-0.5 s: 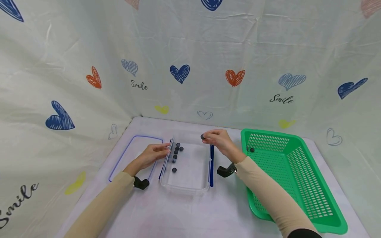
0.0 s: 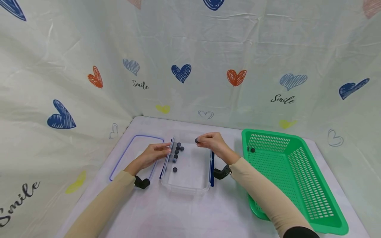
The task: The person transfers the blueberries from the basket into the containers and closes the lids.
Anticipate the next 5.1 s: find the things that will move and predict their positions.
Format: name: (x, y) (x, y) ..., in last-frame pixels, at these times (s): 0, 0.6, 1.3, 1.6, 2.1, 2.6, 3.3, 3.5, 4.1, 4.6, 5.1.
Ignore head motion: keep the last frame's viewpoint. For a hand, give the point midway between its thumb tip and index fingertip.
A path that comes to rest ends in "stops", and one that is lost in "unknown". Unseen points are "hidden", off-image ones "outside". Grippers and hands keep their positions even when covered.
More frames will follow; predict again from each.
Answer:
blueberry: (196, 140) (189, 144) (185, 149) (185, 149) (185, 157) stops
right hand: (196, 140) (189, 143) (184, 148) (184, 149) (184, 148) (190, 141) (208, 132) (214, 130) (233, 129) (246, 133) (253, 138)

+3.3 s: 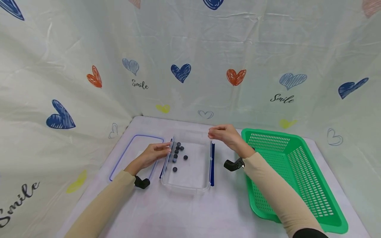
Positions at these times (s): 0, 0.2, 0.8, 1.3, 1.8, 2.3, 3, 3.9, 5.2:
right hand: (208, 131) (214, 130) (233, 128) (246, 132) (252, 138) (255, 142) (256, 147) (252, 149) (257, 146)

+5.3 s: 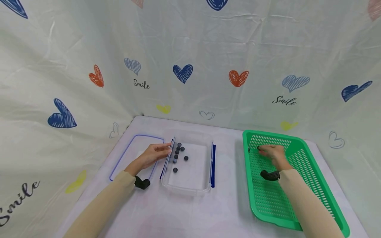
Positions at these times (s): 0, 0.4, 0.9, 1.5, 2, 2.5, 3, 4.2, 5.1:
blueberry: (259, 148) (262, 145) (261, 141) (253, 138) (239, 137) (225, 136) (212, 139) (193, 148) (170, 179)
right hand: (259, 147) (262, 144) (262, 140) (254, 137) (241, 137) (226, 137) (213, 138) (193, 148) (190, 150)

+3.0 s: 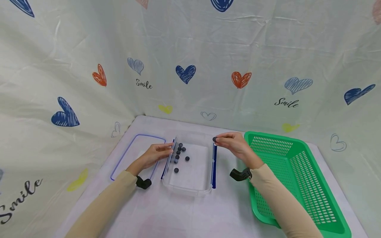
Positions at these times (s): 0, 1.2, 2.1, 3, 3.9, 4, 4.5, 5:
blueberry: (214, 139) (195, 148) (172, 179) stops
right hand: (215, 139) (195, 148) (192, 151) (214, 140) (249, 136) (250, 137) (254, 140) (255, 145)

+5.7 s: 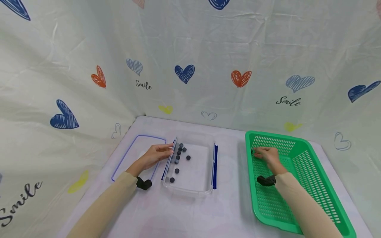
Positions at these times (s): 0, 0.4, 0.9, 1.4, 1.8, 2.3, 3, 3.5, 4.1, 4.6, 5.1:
blueberry: (252, 151) (252, 151) (252, 151) (252, 152) (253, 152) (255, 148) (260, 143) (255, 140) (242, 138) (229, 136) (214, 138)
right hand: (255, 149) (252, 151) (252, 151) (251, 151) (253, 149) (255, 147) (260, 142) (256, 140) (244, 138) (229, 136) (214, 138)

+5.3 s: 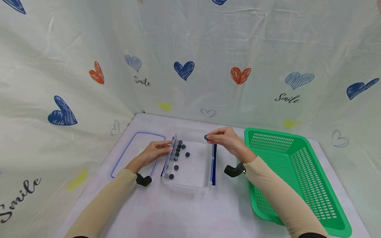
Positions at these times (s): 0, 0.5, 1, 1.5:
blueberry: (206, 137) (194, 139) (185, 145) (183, 149)
right hand: (206, 137) (193, 139) (185, 145) (180, 150)

